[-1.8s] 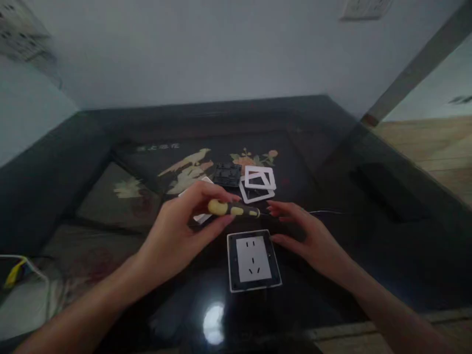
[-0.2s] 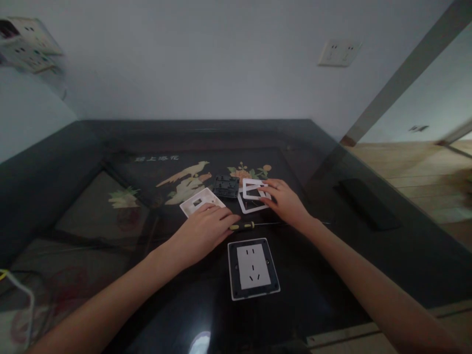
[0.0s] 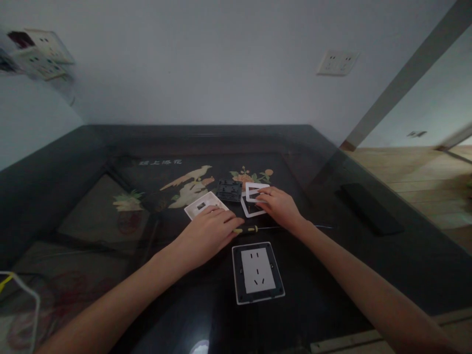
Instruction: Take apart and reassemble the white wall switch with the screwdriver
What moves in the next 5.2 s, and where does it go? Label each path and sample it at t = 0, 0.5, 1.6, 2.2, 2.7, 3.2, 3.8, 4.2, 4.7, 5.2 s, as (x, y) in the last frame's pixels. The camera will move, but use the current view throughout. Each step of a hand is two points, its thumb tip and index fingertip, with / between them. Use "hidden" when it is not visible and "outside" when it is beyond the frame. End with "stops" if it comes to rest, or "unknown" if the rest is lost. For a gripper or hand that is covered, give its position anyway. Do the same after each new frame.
white socket cover frame: (258, 193) (266, 202) (262, 264) (257, 268) (257, 267) (257, 267) (257, 268) (257, 269) stops
left hand: (235, 232)/(242, 225) (238, 223)/(236, 186) (250, 302)/(249, 239) (246, 311)/(244, 245) (247, 308)/(245, 244) (248, 303)/(245, 245) (248, 305)/(245, 245) (246, 296)/(246, 244) (242, 311)/(245, 244) (245, 298)/(247, 244)
right hand: (253, 202)/(252, 193) (282, 192)/(275, 198) (278, 296)/(263, 246) (274, 299)/(261, 248) (270, 304)/(258, 244) (269, 298)/(257, 243) (266, 300)/(256, 242) (269, 291)/(257, 243) (273, 316)/(255, 244) (274, 321)/(256, 243)

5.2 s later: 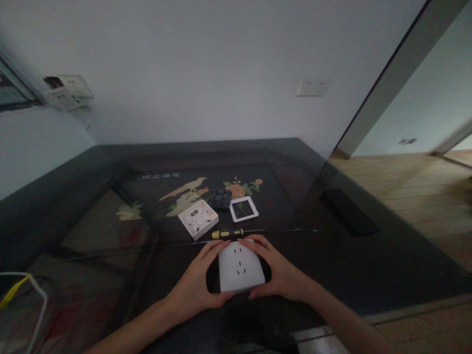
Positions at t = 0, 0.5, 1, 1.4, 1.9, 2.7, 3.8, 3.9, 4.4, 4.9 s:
white five-hole wall socket: (240, 265) (277, 188) stops
white socket cover frame: (240, 265) (277, 187) stops
black switch module: (219, 200) (219, 200) (219, 200) (219, 200) (219, 200) (219, 199) (233, 243) (233, 247) (231, 248) (227, 247)
left hand: (227, 292)/(230, 244) (275, 203)/(270, 178) (277, 191)/(276, 182) (279, 202)/(277, 180) (198, 192)/(200, 187) (182, 217)/(188, 209) (219, 250)/(222, 226) (219, 248)/(223, 228) (216, 245)/(221, 229) (220, 253)/(221, 228)
right hand: (249, 309)/(239, 243) (281, 196)/(280, 181) (287, 188)/(285, 183) (285, 189)/(285, 184) (285, 187)/(282, 178) (217, 207)/(215, 191) (243, 226)/(228, 235) (243, 230)/(229, 239) (242, 232)/(234, 236) (234, 238)/(232, 231)

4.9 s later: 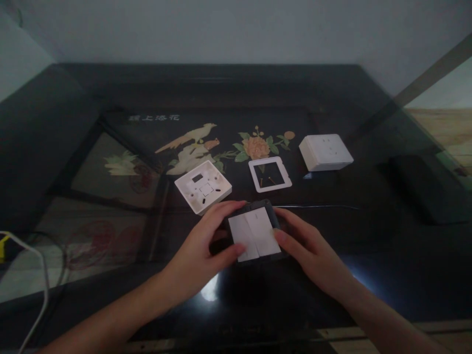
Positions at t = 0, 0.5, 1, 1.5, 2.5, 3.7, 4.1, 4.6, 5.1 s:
yellow and black screwdriver: hidden (257, 206) (282, 203) (321, 218) (308, 219) (311, 220) (326, 204) (335, 201) (307, 227)
black switch module: (254, 233) (243, 239) (243, 241) (244, 238) (246, 237) (246, 241) (249, 245) (253, 251) (245, 239)
white switch rocker: (263, 231) (250, 236) (251, 236) (250, 238) (252, 240) (253, 244) (265, 226) (281, 218) (280, 218)
white switch rocker: (243, 237) (232, 248) (232, 251) (238, 246) (239, 247) (239, 250) (238, 247) (237, 244) (235, 241)
left hand: (245, 244)/(245, 205) (246, 266)/(246, 211) (249, 265)/(247, 213) (242, 256)/(251, 214) (248, 256)/(252, 210) (253, 261)/(257, 221) (268, 241)/(270, 203) (277, 230)/(281, 197) (240, 262)/(244, 217)
right hand: (269, 228)/(260, 209) (265, 215)/(254, 210) (278, 209)/(261, 189) (324, 217)/(366, 182) (310, 207)/(318, 202) (315, 221)/(308, 214) (332, 210)/(324, 202) (346, 208)/(330, 197) (324, 230)/(325, 225)

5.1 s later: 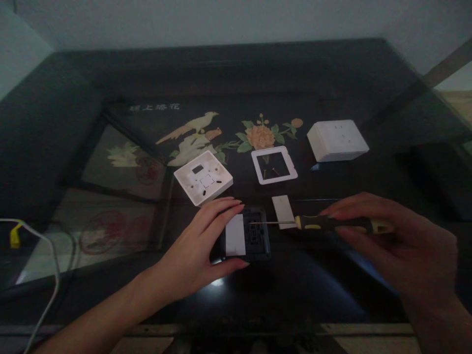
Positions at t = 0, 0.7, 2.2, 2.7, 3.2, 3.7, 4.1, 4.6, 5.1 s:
yellow and black screwdriver: (313, 223) (304, 225) (326, 211) (357, 193) (347, 202) (330, 200) stops
black switch module: (246, 234) (246, 234) (231, 238) stops
white switch rocker: (235, 235) (236, 235) (220, 240) (266, 215) stops
left hand: (240, 256)/(245, 211) (237, 256)/(242, 210) (219, 254)/(227, 217) (266, 230)/(269, 198) (263, 231)/(268, 193) (215, 258)/(219, 218) (214, 260)/(215, 213) (181, 183)/(186, 167) (191, 189)/(188, 168)
right hand: (332, 227)/(333, 222) (318, 223)/(314, 221) (342, 208)/(337, 202) (371, 198)/(371, 192) (350, 206)/(347, 198) (325, 206)/(328, 193) (339, 200)/(340, 184) (253, 235)/(242, 213) (236, 266)/(221, 224)

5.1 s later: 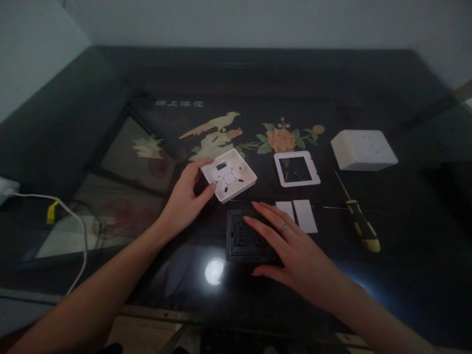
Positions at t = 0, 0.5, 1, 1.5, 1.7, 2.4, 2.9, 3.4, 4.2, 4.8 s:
black switch module: (252, 235) (300, 224) (319, 205) (328, 230) (305, 254) (272, 243) (289, 226) (258, 233) (258, 234) (262, 232)
white square mounting box: (229, 175) (235, 192) (244, 228) (258, 234) stops
left hand: (216, 183)/(214, 163) (217, 194)/(224, 172) (231, 222)/(250, 200) (263, 255)/(270, 198) (289, 296)/(322, 228) (249, 218)/(270, 187) (255, 243)/(256, 175) (246, 261)/(255, 205) (243, 257)/(254, 209) (250, 257)/(258, 208)
right hand: (256, 263)/(244, 220) (294, 252)/(296, 202) (321, 227)/(327, 180) (325, 262)/(325, 172) (315, 300)/(287, 189) (280, 272)/(286, 210) (295, 254)/(304, 204) (268, 255)/(268, 221) (264, 265)/(262, 219) (277, 258)/(271, 212)

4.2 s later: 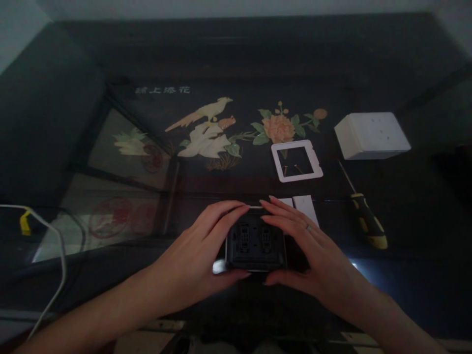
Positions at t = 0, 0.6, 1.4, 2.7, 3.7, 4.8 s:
small metal screw: (299, 168) (299, 168) (299, 168) (299, 168) (295, 163) (286, 230)
left hand: (240, 264)/(249, 212) (247, 264)/(254, 211) (240, 261)/(254, 210) (242, 267)/(251, 208) (230, 215)/(242, 212) (254, 263)/(258, 207)
right hand: (263, 272)/(260, 223) (278, 263)/(269, 215) (275, 266)/(265, 220) (311, 180)/(303, 173) (299, 160)/(298, 160) (290, 231)/(286, 234)

